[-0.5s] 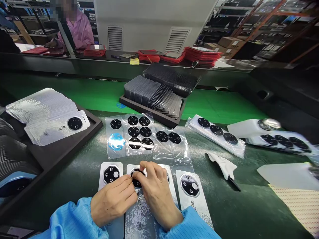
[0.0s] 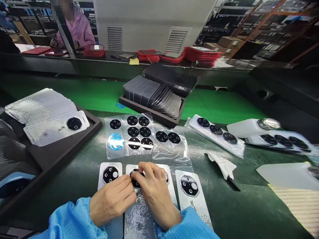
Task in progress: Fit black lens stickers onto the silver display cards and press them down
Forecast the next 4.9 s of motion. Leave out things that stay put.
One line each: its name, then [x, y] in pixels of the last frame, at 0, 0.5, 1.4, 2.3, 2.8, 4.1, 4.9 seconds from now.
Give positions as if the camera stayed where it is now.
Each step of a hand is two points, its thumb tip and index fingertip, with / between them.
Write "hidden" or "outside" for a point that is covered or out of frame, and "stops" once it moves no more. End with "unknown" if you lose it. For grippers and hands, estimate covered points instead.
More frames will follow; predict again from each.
left hand: [133, 192]/[134, 193] [133, 191]/[133, 193] [134, 191]/[133, 193] [132, 190]/[130, 198] [107, 189]/[112, 190] [104, 202]/[108, 203] [107, 201]/[109, 201]
right hand: [141, 174]/[133, 177] [141, 173]/[134, 178] [140, 173]/[135, 179] [162, 160]/[158, 158] [167, 165]/[163, 162] [136, 180]/[134, 181] [113, 183]/[108, 186]

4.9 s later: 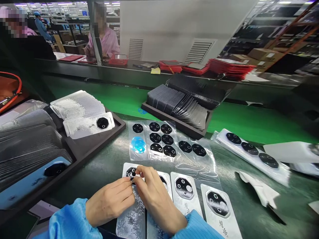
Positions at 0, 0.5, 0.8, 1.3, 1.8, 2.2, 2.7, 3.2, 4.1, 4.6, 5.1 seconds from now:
left hand: [133, 197]/[133, 198] [133, 196]/[133, 198] [132, 196]/[132, 198] [131, 195]/[130, 200] [131, 195]/[129, 201] [131, 194]/[130, 200] [131, 195]/[130, 203] [126, 189]/[129, 191] [128, 190]/[131, 191] [127, 188]/[129, 191] [127, 188]/[128, 192]
right hand: [139, 180]/[133, 183] [138, 178]/[134, 182] [138, 177]/[134, 182] [137, 177]/[135, 183] [136, 177]/[136, 183] [141, 173]/[137, 178] [156, 170]/[157, 172] [154, 172]/[149, 174] [138, 169]/[133, 173] [133, 170]/[129, 175] [135, 170]/[129, 174]

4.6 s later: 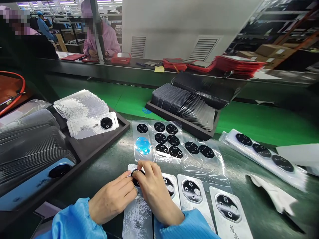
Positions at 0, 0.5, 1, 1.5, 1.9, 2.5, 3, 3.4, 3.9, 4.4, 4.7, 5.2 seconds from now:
silver display card: [233, 222] [233, 222] [233, 222] [233, 222] [233, 222] [233, 222] [233, 222] [233, 222] [233, 222] [233, 222] [233, 222] outside
small black pick tool: hidden hidden hidden hidden hidden hidden [229, 182] outside [303, 190] [262, 168] [246, 160] [246, 160]
left hand: [134, 191]/[135, 194] [133, 191]/[134, 195] [134, 192]/[135, 196] [133, 191]/[134, 196] [134, 192]/[135, 196] [133, 191]/[134, 196] [131, 192]/[135, 196] [133, 192]/[138, 185] [127, 189]/[137, 187] unknown
right hand: [139, 173]/[134, 177] [141, 172]/[135, 177] [141, 171]/[135, 177] [140, 172]/[135, 177] [138, 172]/[135, 177] [139, 172]/[135, 177] [238, 185]/[230, 178] outside [255, 151]/[245, 158] [245, 162]/[235, 155] [261, 177]/[251, 167] [253, 197]/[253, 206]

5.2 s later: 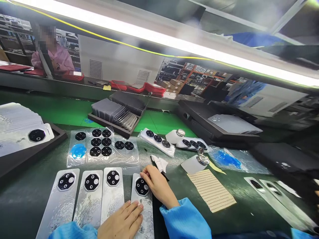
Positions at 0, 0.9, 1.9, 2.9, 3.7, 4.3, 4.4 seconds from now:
silver display card: [143, 206] [119, 198] [118, 197] [120, 195] [119, 193] hidden hidden
black lens sticker: [129, 145] [129, 146] [130, 146] [135, 149] [138, 159] [131, 200] [130, 201]
left hand: outside/[148, 216] [122, 196]/[124, 174] [118, 192]/[113, 171] [120, 189]/[119, 171] [120, 184]/[121, 170] unknown
right hand: [142, 171]/[144, 177] [127, 145]/[128, 142] [132, 151]/[128, 143] [134, 151]/[135, 145] [139, 163]/[139, 155] [130, 214]/[125, 188] [130, 214]/[125, 187]

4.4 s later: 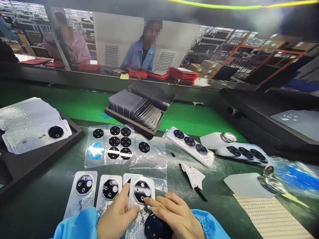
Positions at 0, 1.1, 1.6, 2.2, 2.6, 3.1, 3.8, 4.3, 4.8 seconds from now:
black lens sticker: [158, 227] [172, 180] [164, 174] [164, 174] [162, 176] [145, 192] stops
right hand: outside/[152, 211] [176, 190]/[169, 172] [166, 181]/[164, 168] [165, 181]/[164, 168] [163, 183]/[161, 170] [151, 202]/[146, 184] stops

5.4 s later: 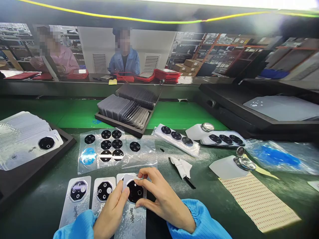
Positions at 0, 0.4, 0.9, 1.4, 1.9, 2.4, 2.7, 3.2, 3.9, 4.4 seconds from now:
silver display card: [132, 212] [132, 214] [129, 213] [127, 212] [128, 213] [125, 214] [125, 214] [127, 215] [129, 201] [22, 157]
black lens sticker: [135, 191] [134, 191] [132, 190] [130, 188] [131, 189] [129, 188] [128, 188] [131, 192] [75, 167] [34, 148]
left hand: [130, 189]/[126, 178] [134, 189]/[135, 176] [128, 186]/[129, 175] unknown
right hand: [134, 204]/[135, 185] [133, 205]/[136, 185] [141, 183]/[136, 175] [139, 178]/[136, 175] [139, 178]/[136, 176] [139, 180]/[136, 177] [139, 180]/[136, 176] [135, 187]/[137, 188] unknown

